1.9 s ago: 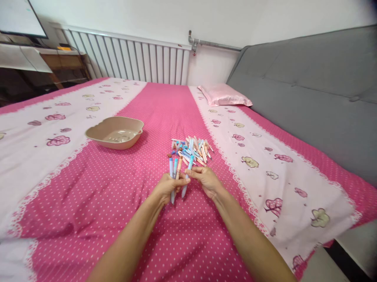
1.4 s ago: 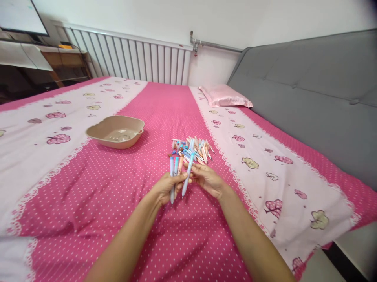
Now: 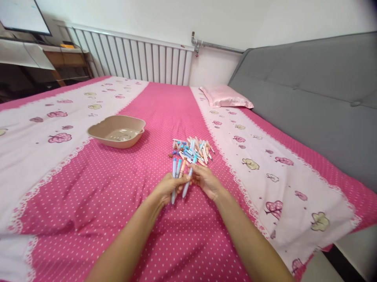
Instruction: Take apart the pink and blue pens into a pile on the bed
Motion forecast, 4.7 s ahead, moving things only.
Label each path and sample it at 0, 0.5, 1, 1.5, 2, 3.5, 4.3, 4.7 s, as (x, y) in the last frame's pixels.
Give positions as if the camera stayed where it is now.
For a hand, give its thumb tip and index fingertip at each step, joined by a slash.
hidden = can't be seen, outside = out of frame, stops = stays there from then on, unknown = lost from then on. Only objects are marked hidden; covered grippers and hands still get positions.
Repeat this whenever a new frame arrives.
light blue pen with turquoise top: (188, 178) (188, 183) (188, 185) (192, 177) (204, 149) hidden hidden hidden
peach pink pen: (181, 172) (183, 173) (183, 173) (174, 169) (174, 167) (188, 176) (189, 175) (190, 174)
light blue pen with turquoise top: (177, 174) (179, 174) (179, 174) (171, 171) (171, 169) (178, 172) (179, 176) (180, 172)
left hand: (192, 177)/(188, 182) (192, 178)/(192, 182) (191, 179)/(188, 182) (185, 169)/(181, 173) (183, 170)/(179, 173) (195, 178)/(188, 184) (192, 172)/(195, 177) (197, 177)/(190, 183)
right hand: (191, 166)/(189, 168) (199, 168)/(199, 166) (215, 155)/(215, 162) (189, 164)/(189, 169) (199, 145)/(198, 146) (183, 170)/(188, 176) (191, 163)/(184, 162) (188, 168)/(189, 167)

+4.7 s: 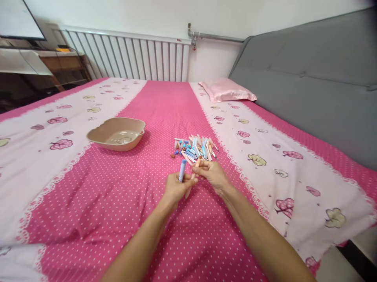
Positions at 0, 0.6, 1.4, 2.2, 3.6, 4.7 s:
peach pink pen: (194, 175) (194, 179) (193, 178) (192, 189) (214, 150) hidden
left hand: (200, 178)/(194, 185) (198, 176)/(199, 183) (196, 176)/(196, 186) (198, 180)/(195, 190) (187, 174)/(190, 172) (197, 176)/(191, 180)
right hand: (191, 169)/(192, 168) (194, 165)/(196, 167) (194, 166)/(195, 164) (218, 154)/(218, 156) (214, 148)/(213, 149) (186, 167)/(190, 171)

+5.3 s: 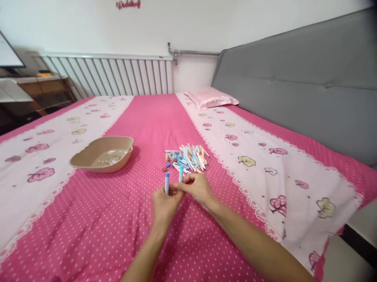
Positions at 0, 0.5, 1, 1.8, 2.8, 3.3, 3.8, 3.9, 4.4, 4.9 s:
light blue pen with turquoise top: (180, 179) (183, 185) (183, 185) (183, 190) (185, 192) (199, 159) (199, 154) hidden hidden hidden
lavender blue pen with dark blue top: (167, 186) (167, 185) (168, 183) (171, 196) (163, 193) (160, 190) (160, 189) (160, 189) (172, 188) (186, 186)
left hand: (184, 189)/(179, 193) (188, 187)/(184, 190) (189, 189)/(181, 191) (185, 187)/(189, 192) (178, 183)/(178, 188) (176, 182)/(173, 184) (176, 185)/(174, 185) (176, 185)/(174, 185) (190, 197)/(181, 178) (188, 193)/(184, 195)
right hand: (174, 184)/(181, 186) (181, 180)/(180, 184) (175, 187)/(184, 185) (186, 178)/(181, 173) (185, 173)/(187, 180) (192, 150)/(189, 156) (195, 149)/(196, 153) (195, 153)/(196, 154) (175, 185)/(173, 189) (184, 176)/(191, 182)

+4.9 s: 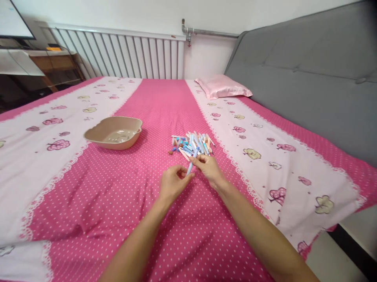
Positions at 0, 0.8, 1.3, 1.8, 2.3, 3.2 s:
lavender blue pen with dark blue top: (190, 167) (190, 171) (191, 162) (191, 162) (191, 159) (182, 162)
left hand: (192, 174)/(187, 176) (190, 167)/(198, 176) (192, 169)/(187, 170) (194, 171)/(186, 165) (183, 161)/(183, 171) (184, 166)/(178, 174)
right hand: (189, 157)/(195, 164) (193, 158)/(188, 160) (191, 158)/(189, 159) (193, 156)/(191, 156) (197, 153)/(195, 153) (219, 140)/(221, 147)

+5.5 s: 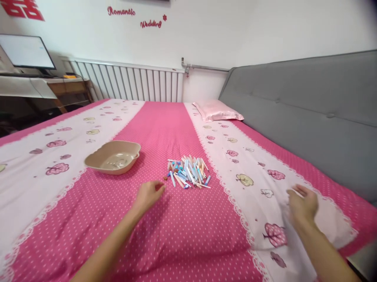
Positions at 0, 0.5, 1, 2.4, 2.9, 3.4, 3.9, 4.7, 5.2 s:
left hand: (166, 186)/(166, 186) (181, 131)/(184, 142) (175, 145)/(179, 163) (177, 145)/(182, 163) (176, 143)/(181, 163) (180, 147)/(188, 162) (181, 146)/(181, 161) (174, 145)/(175, 161) (173, 145)/(174, 161)
right hand: (276, 180)/(284, 176) (209, 130)/(202, 136) (199, 143)/(193, 162) (198, 143)/(192, 162) (201, 142)/(195, 162) (197, 146)/(191, 161) (194, 146)/(191, 162) (201, 142)/(198, 158) (201, 143)/(197, 159)

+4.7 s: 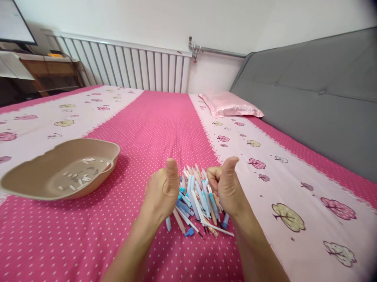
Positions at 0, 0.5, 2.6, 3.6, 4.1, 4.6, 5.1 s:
pile of pink and blue pen parts: (197, 200) (197, 200) (195, 193) (188, 192) (188, 190) stops
left hand: (168, 161)/(170, 191) (164, 166)/(167, 197) (191, 205)/(185, 180) (182, 189)/(182, 163) (170, 218)/(173, 174) (182, 194)/(182, 166) (176, 191)/(167, 198)
right hand: (234, 160)/(218, 189) (235, 162)/(218, 193) (199, 197)/(199, 186) (189, 183)/(188, 161) (217, 212)/(217, 188) (208, 185)/(204, 177) (201, 185)/(204, 184)

